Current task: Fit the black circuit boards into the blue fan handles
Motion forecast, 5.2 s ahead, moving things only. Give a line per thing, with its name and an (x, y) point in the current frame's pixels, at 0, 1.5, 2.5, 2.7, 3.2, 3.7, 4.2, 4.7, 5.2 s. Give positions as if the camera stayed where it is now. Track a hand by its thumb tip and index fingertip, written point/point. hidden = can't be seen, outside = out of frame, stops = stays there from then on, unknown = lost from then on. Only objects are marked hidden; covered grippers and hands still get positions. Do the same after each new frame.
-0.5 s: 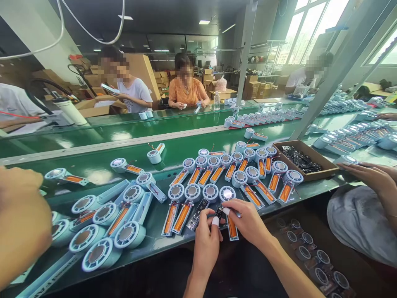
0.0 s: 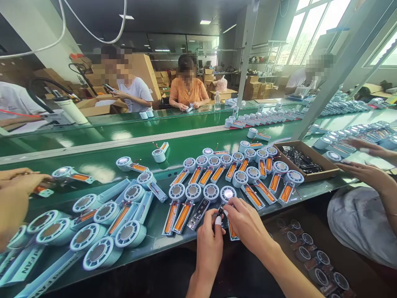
light blue handheld fan: (230, 207) (230, 207) (230, 207) (230, 207) (230, 207) (230, 207) (230, 207) (234, 219) (229, 218)
black circuit board: (221, 216) (218, 216) (218, 217) (218, 215) (222, 216) (221, 217) (226, 233) (252, 240) (251, 235)
left hand: (219, 218)/(221, 213) (216, 223)/(220, 205) (213, 223)/(221, 203) (214, 219)/(217, 208) (218, 225)/(221, 210) (219, 221)/(225, 210) (218, 216)/(227, 212) (238, 220)/(240, 222) (230, 221)/(230, 215)
right hand: (230, 211)/(224, 217) (241, 217)/(232, 208) (227, 208)/(224, 208) (228, 211)/(226, 211) (228, 212)/(223, 216) (227, 212)/(223, 213) (226, 210)/(223, 208) (238, 224)/(237, 222) (240, 220)/(240, 209)

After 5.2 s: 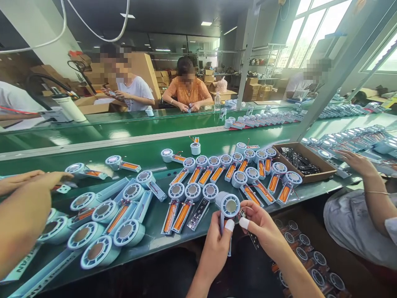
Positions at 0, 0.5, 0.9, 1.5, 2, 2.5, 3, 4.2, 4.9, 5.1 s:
light blue handheld fan: (228, 218) (223, 218) (224, 220) (226, 216) (220, 214) (223, 206) (229, 210) stops
black circuit board: (251, 234) (240, 239) (232, 237) (240, 238) (234, 228) (236, 229) (234, 230) (238, 227) (241, 224) (244, 232)
left hand: (229, 220)/(229, 215) (219, 219)/(222, 214) (222, 220)/(227, 221) (232, 220)/(229, 212) (218, 218)/(218, 208) (225, 216)/(216, 204) (228, 212)/(227, 207) (231, 215)/(230, 207) (231, 210)/(232, 212) (230, 208)/(231, 213)
right hand: (239, 219)/(239, 209) (231, 242)/(235, 247) (224, 234)/(235, 256) (235, 217)/(238, 242) (234, 235)/(229, 217) (236, 231)/(228, 207) (235, 249)/(233, 209) (242, 236)/(234, 211) (249, 233)/(237, 212) (248, 238)/(237, 215)

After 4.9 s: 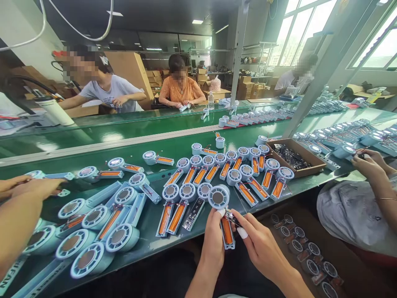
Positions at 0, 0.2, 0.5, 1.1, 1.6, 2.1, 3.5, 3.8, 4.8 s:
light blue handheld fan: (222, 211) (221, 211) (225, 209) (224, 208) (225, 208) (223, 197) (222, 195) stops
black circuit board: (235, 222) (238, 229) (237, 223) (232, 229) (230, 223) (227, 207) stops
left hand: (224, 209)/(226, 210) (223, 206)/(225, 211) (220, 206)/(227, 207) (223, 209)/(223, 204) (224, 208)/(224, 205) (197, 216)/(199, 208) (201, 223)/(203, 213) (202, 221)/(203, 209) (202, 219)/(203, 210)
right hand: (243, 230)/(230, 210) (242, 235)/(231, 213) (239, 227)/(231, 209) (241, 243)/(229, 209) (230, 235)/(231, 210) (230, 221)/(227, 202) (232, 218)/(225, 206) (230, 216)/(223, 202) (228, 213)/(224, 201)

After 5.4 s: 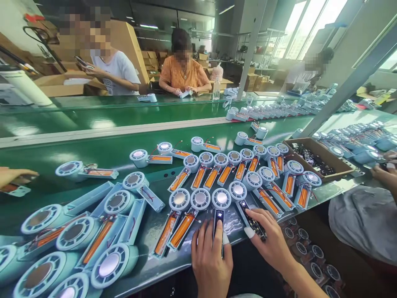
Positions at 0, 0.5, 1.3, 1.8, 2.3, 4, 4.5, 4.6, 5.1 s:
light blue handheld fan: (243, 205) (269, 238) (248, 129) (232, 135) (249, 134) stops
light blue handheld fan with black board fitted: (219, 215) outside (255, 136) (220, 136) (266, 144) stops
light blue handheld fan: (205, 146) (205, 146) (205, 146) (205, 146) (210, 141) (247, 208) stops
black circuit board: hidden hidden hidden hidden hidden hidden hidden (241, 236) (215, 238)
left hand: (217, 238)/(221, 223) (228, 247)/(226, 220) (230, 230)/(236, 224) (224, 229)/(228, 223) unknown
right hand: (249, 228)/(245, 214) (242, 234)/(242, 215) (239, 139)/(241, 140) (227, 139)/(226, 135) (210, 152)/(209, 150) (303, 158)/(306, 162) (270, 215)/(260, 217) (251, 234)/(239, 243) (236, 217)/(233, 224)

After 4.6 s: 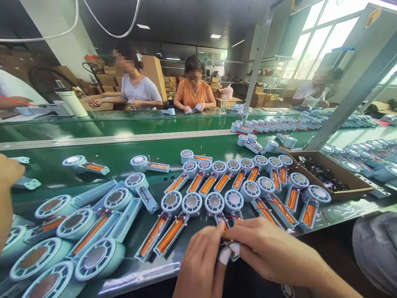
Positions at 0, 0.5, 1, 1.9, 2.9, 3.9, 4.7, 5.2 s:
light blue handheld fan: (219, 216) (219, 216) (219, 216) (220, 230) (219, 233) stops
black circuit board: (228, 245) (203, 247) (225, 238) (200, 247) (206, 245) (196, 244) (199, 252) (201, 243)
left hand: (220, 251)/(223, 223) (210, 244)/(213, 238) (228, 237)/(232, 229) (209, 239)/(208, 234) (202, 254)/(212, 248) (201, 242)/(207, 239) (199, 253)/(204, 246) (199, 252)/(206, 250)
right hand: (239, 244)/(226, 253) (228, 226)/(225, 234) (234, 212)/(228, 208) (222, 241)/(207, 239) (220, 240)/(218, 253) (233, 230)/(222, 227) unknown

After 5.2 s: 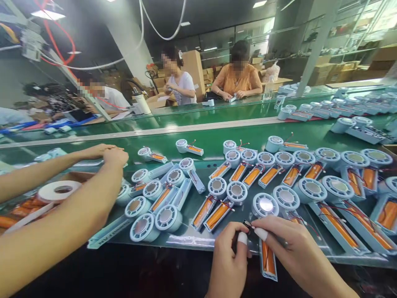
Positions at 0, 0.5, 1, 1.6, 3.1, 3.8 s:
black circuit board: (246, 228) (248, 228) (248, 229) (252, 233) (245, 231) (252, 220)
left hand: (243, 235)/(250, 236) (255, 231)/(258, 235) (252, 233)/(255, 237) (249, 245)/(255, 229) (241, 238)/(248, 220) (238, 243)/(255, 219)
right hand: (259, 230)/(249, 230) (265, 235)/(254, 236) (268, 234)/(256, 231) (268, 237)/(261, 238) unknown

